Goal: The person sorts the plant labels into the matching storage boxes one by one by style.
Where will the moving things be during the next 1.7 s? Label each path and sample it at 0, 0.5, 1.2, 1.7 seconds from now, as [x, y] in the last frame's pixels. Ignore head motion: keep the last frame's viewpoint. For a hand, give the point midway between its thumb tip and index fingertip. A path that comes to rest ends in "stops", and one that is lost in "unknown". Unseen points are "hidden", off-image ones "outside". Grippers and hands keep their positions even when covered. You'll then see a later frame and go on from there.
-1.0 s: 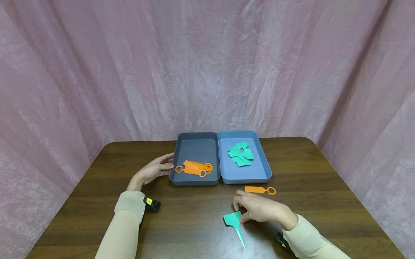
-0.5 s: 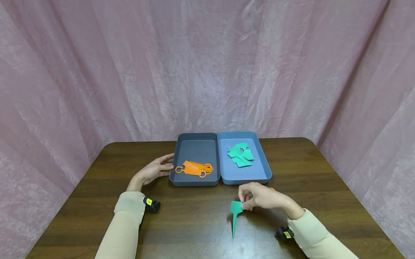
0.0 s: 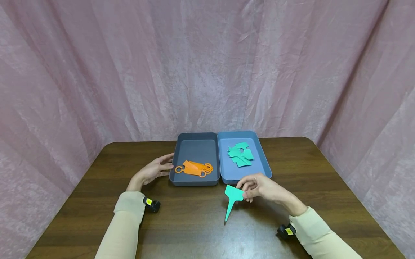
green T-shaped plant label: [233, 198] [236, 190] [240, 168] [240, 148]
right hand: [238, 193] [239, 184] [244, 163] [245, 143]

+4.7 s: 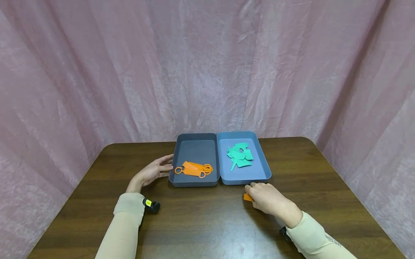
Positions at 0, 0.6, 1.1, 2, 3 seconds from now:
orange ring-top plant label: [252, 199] [251, 202] [253, 201] [237, 176] [205, 154]
right hand: [251, 198] [249, 200] [247, 199] [229, 169] [201, 147]

